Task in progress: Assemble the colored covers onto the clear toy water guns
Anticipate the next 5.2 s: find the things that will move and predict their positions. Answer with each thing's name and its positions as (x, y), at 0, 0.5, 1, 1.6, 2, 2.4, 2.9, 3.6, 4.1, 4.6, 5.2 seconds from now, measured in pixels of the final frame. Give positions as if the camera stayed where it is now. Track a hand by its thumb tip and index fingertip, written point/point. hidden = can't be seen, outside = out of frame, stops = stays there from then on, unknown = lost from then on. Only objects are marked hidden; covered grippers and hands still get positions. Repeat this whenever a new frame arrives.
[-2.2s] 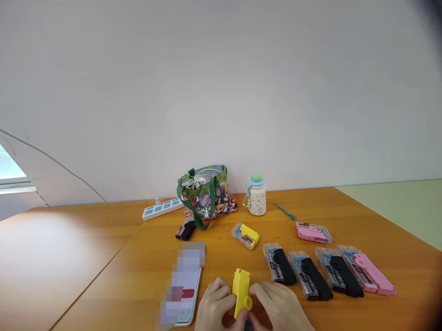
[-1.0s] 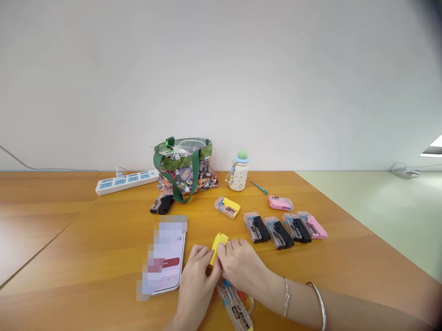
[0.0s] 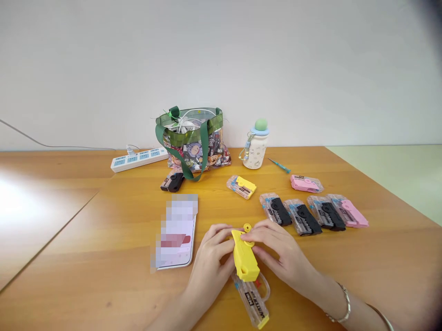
yellow water gun cover: (244, 257) (240, 254) (233, 249) (230, 246) (231, 243) (234, 239) (235, 241) (237, 248) (234, 242) (250, 257) (252, 264)
small yellow round cap: (247, 227) (247, 227) (247, 227) (247, 227) (247, 227) (247, 227) (247, 227) (247, 227) (258, 242) (263, 238) (261, 258)
small yellow round cap: (249, 242) (246, 245) (240, 240) (252, 244) (261, 248) (261, 248) (251, 242) (247, 245) (242, 238) hidden hidden
left hand: (239, 246)/(253, 252) (245, 249)/(252, 253) (235, 244)/(232, 260) (232, 238)/(239, 252) (233, 238)/(242, 245) (236, 240)/(243, 240) (238, 241)/(240, 245) (243, 247)/(240, 255) (238, 241)/(238, 248) (244, 252)/(249, 259) (244, 256)/(248, 265)
right hand: (255, 246)/(241, 240) (252, 250)/(244, 246) (243, 242)/(247, 244) (250, 232)/(251, 237) (259, 228)/(256, 230) (251, 231)/(246, 227) (252, 240)/(247, 242) (247, 246)/(248, 249) (256, 236)/(255, 233) (259, 235)/(264, 236) (254, 251)/(257, 254)

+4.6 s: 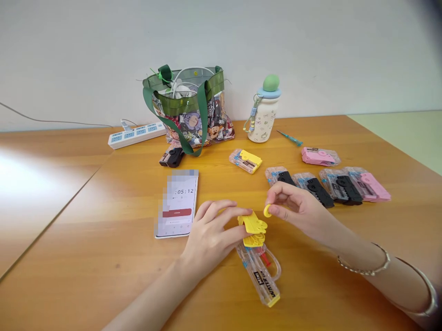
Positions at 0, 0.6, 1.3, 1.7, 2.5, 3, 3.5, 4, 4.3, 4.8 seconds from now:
yellow water gun cover: (253, 229) (255, 235) (250, 221) (257, 216) (283, 195) (276, 205) (265, 228) (263, 234) (263, 238) (263, 237)
clear toy water gun: (261, 273) (261, 273) (261, 273) (261, 273) (260, 238) (252, 232) (241, 238) (239, 243) (239, 247) (242, 248)
small yellow round cap: (267, 211) (264, 230) (257, 228) (265, 213) hidden hidden (256, 233) (256, 239) (257, 244) (257, 243)
left hand: (246, 224)/(251, 230) (246, 228)/(250, 237) (249, 224)/(248, 224) (257, 237)/(248, 217) (253, 250)/(257, 203) (249, 237)/(246, 196) (241, 218)/(247, 201) (241, 223)/(246, 208) (242, 225)/(248, 212) (239, 229)/(247, 212)
right hand: (264, 207)/(268, 209) (257, 222)/(260, 226) (261, 206)/(259, 212) (258, 218)/(260, 206) (288, 189)/(267, 182) (266, 212)/(260, 190) (259, 225)/(247, 212) (255, 225)/(244, 226) (254, 229)/(244, 230) (254, 230)/(245, 230)

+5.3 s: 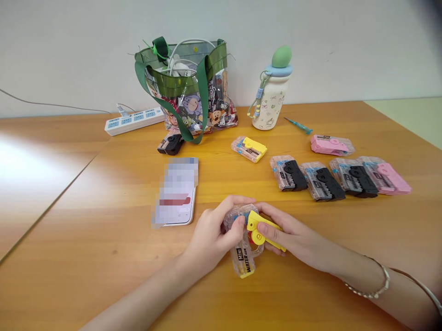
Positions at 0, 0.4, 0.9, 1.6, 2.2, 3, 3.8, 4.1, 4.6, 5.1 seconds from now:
yellow water gun cover: (264, 231) (267, 232) (282, 213) (285, 217) (268, 212) (272, 201) (253, 200) (243, 201) (260, 215) (323, 163)
clear toy water gun: (242, 241) (242, 242) (258, 219) (257, 214) (246, 204) (242, 217) (229, 202) (225, 196) (238, 211) (290, 166)
small yellow round cap: (258, 236) (261, 240) (274, 202) (272, 226) (256, 213) (266, 209) (238, 203) (230, 200) (246, 212) (308, 166)
left hand: (242, 218)/(252, 206) (245, 219)/(254, 206) (244, 218)/(251, 213) (258, 223)/(241, 217) (241, 200)/(238, 198) (259, 229)/(244, 183) (249, 209)/(231, 178) (247, 204)/(226, 178) (253, 216)/(236, 183) (253, 218)/(248, 192)
right hand: (255, 222)/(242, 219) (255, 224)/(242, 219) (282, 222)/(266, 225) (272, 216)/(267, 197) (258, 227)/(260, 184) (282, 198)/(279, 177) (262, 228)/(257, 195) (257, 235)/(250, 201) (255, 241)/(255, 198) (298, 173)/(294, 156)

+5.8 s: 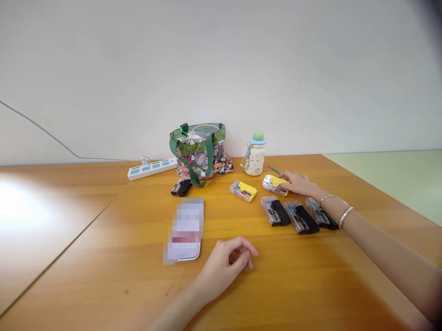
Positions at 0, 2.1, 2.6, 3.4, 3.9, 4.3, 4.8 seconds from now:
yellow water gun cover: (248, 188) (259, 225) (269, 233) (280, 226) (271, 246) (268, 241) (267, 250)
clear toy water gun: (241, 192) (256, 230) (268, 239) (271, 228) (253, 245) (258, 257) (257, 270)
small yellow round cap: hidden (249, 225) (257, 233) (267, 226) (261, 249) (273, 250) (272, 259)
right hand: (278, 183)/(279, 180) (260, 251)/(256, 226) (270, 271)/(264, 236) (275, 264)/(277, 231) (278, 254)/(273, 248) (274, 242)/(264, 232) (274, 247)/(264, 241)

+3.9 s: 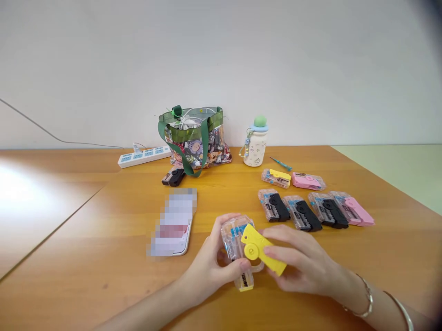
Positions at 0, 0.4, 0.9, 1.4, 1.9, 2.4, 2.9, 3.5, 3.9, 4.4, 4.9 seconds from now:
yellow water gun cover: (263, 249) (260, 241) (259, 252) (267, 246) (274, 252) (273, 251) (295, 198) (265, 242) (261, 260) (259, 247) (246, 240)
clear toy water gun: (238, 252) (244, 265) (243, 279) (240, 264) (247, 266) (241, 261) (239, 265) (238, 280) stops
small yellow round cap: (251, 251) (266, 251) (264, 262) (263, 260) (265, 267) (264, 264) (293, 203) (261, 255) (259, 275) (263, 267) (254, 254)
left hand: (253, 263)/(244, 223) (257, 270)/(248, 235) (255, 267)/(243, 256) (251, 263)/(240, 247) (249, 264)/(258, 248) (249, 265)/(254, 244) (245, 257)/(249, 237) (242, 249)/(242, 232) (252, 263)/(251, 269) (257, 266)/(254, 266) (243, 254)/(239, 263)
right hand: (272, 257)/(265, 251) (268, 242)/(257, 231) (267, 249)/(256, 241) (266, 245)/(262, 232) (267, 249)/(266, 243) (268, 246)/(268, 241) (286, 206)/(293, 201) (267, 240)/(267, 231) (259, 261)/(259, 247) (276, 241)/(286, 251) (255, 257)/(260, 254)

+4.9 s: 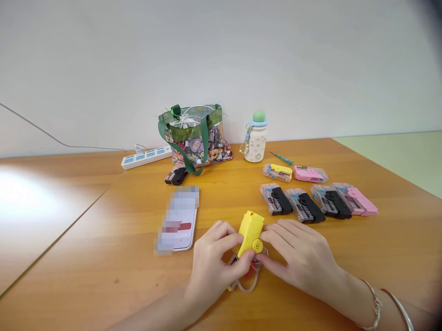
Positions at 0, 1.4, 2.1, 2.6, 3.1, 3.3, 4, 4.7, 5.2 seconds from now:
yellow water gun cover: (250, 234) (233, 222) (237, 219) (253, 229) (248, 238) (246, 242) (235, 237) (236, 237) (239, 235)
small yellow round cap: hidden hidden hidden (251, 238) (248, 235) (247, 234) (243, 230) (242, 230) (257, 223)
left hand: (247, 246)/(244, 255) (233, 225)/(225, 245) (237, 224)/(233, 243) (242, 234)/(249, 232) (248, 237)/(254, 235) (252, 241)/(256, 239) (240, 234)/(240, 247) (240, 231)/(238, 247) (243, 231)/(249, 238)
right hand: (259, 248)/(263, 246) (244, 232)/(244, 233) (248, 219)/(251, 227) (264, 225)/(252, 221) (262, 238)/(245, 237) (261, 241)/(251, 240) (246, 233)/(249, 235) (245, 224)/(250, 231) (271, 218)/(259, 214)

